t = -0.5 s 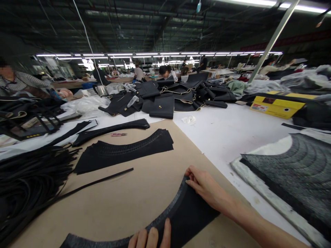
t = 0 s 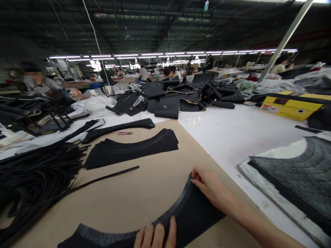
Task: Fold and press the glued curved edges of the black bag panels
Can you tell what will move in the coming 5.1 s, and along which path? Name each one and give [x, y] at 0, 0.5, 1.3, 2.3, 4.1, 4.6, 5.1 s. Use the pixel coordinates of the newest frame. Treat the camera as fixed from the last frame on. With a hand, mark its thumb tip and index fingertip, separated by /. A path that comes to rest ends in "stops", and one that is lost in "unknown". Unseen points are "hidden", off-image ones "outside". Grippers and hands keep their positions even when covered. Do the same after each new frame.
curved black bag panel: [164, 233] [161, 245] outside outside outside outside outside
right hand: [195, 180]/[194, 180] [182, 189]/[181, 187] [148, 247]/outside outside unknown

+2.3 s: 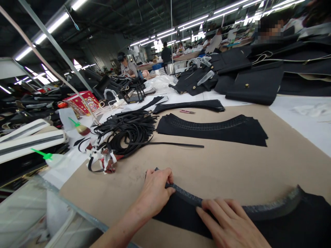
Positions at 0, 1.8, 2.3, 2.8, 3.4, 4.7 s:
curved black bag panel: [233, 231] [204, 218] [201, 219] [200, 217] [199, 219] [190, 216]
left hand: [172, 190]/[172, 186] [156, 174]/[160, 170] [148, 177]/[158, 176] [148, 183]/[157, 179] [154, 178]/[157, 177] [142, 186]/[154, 181]

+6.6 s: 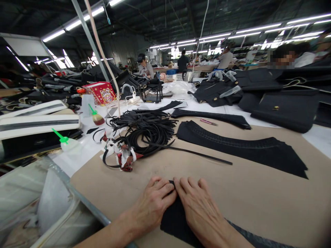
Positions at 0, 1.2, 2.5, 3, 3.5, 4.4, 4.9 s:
curved black bag panel: [228, 240] outside outside outside outside outside outside
left hand: [171, 201]/[181, 194] [203, 208]/[215, 218] [214, 232]/[238, 230] [227, 242]/[246, 236] outside outside outside
right hand: [190, 194]/[176, 182] [225, 225]/[218, 223] outside outside outside outside outside

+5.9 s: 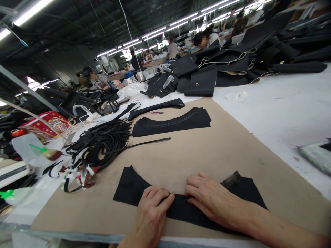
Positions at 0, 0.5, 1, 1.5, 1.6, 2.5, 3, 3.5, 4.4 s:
left hand: [166, 203]/[178, 196] [176, 208]/[187, 200] [179, 202]/[192, 195] [184, 220]/[195, 202] [182, 218]/[194, 204] [197, 209]/[206, 200] [195, 211]/[202, 199] [204, 204]/[217, 200] [214, 200]/[220, 193]
right hand: [191, 198]/[192, 203] [192, 200]/[193, 203] [203, 198]/[204, 205] [203, 199]/[204, 204] [204, 200]/[206, 204] [212, 199]/[213, 203] [218, 201]/[221, 205] [221, 201]/[221, 202] [231, 199]/[226, 196]

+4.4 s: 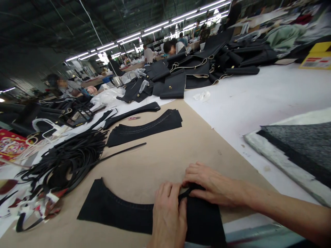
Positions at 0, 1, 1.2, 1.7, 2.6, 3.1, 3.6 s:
left hand: [179, 198]/[184, 190] [187, 205]/[194, 190] [185, 206]/[192, 189] [186, 205]/[195, 186] stops
right hand: [192, 193]/[187, 192] [199, 186]/[197, 191] [200, 186]/[197, 191] [206, 183]/[196, 190] [206, 186]/[200, 189] [209, 181]/[200, 187] [215, 189]/[195, 185]

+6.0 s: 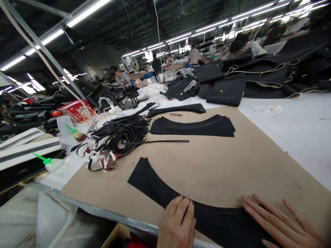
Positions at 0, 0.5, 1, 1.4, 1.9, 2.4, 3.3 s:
curved black bag panel: [204, 224] [199, 214] [194, 205] [186, 204] [186, 207] [200, 222] [206, 220]

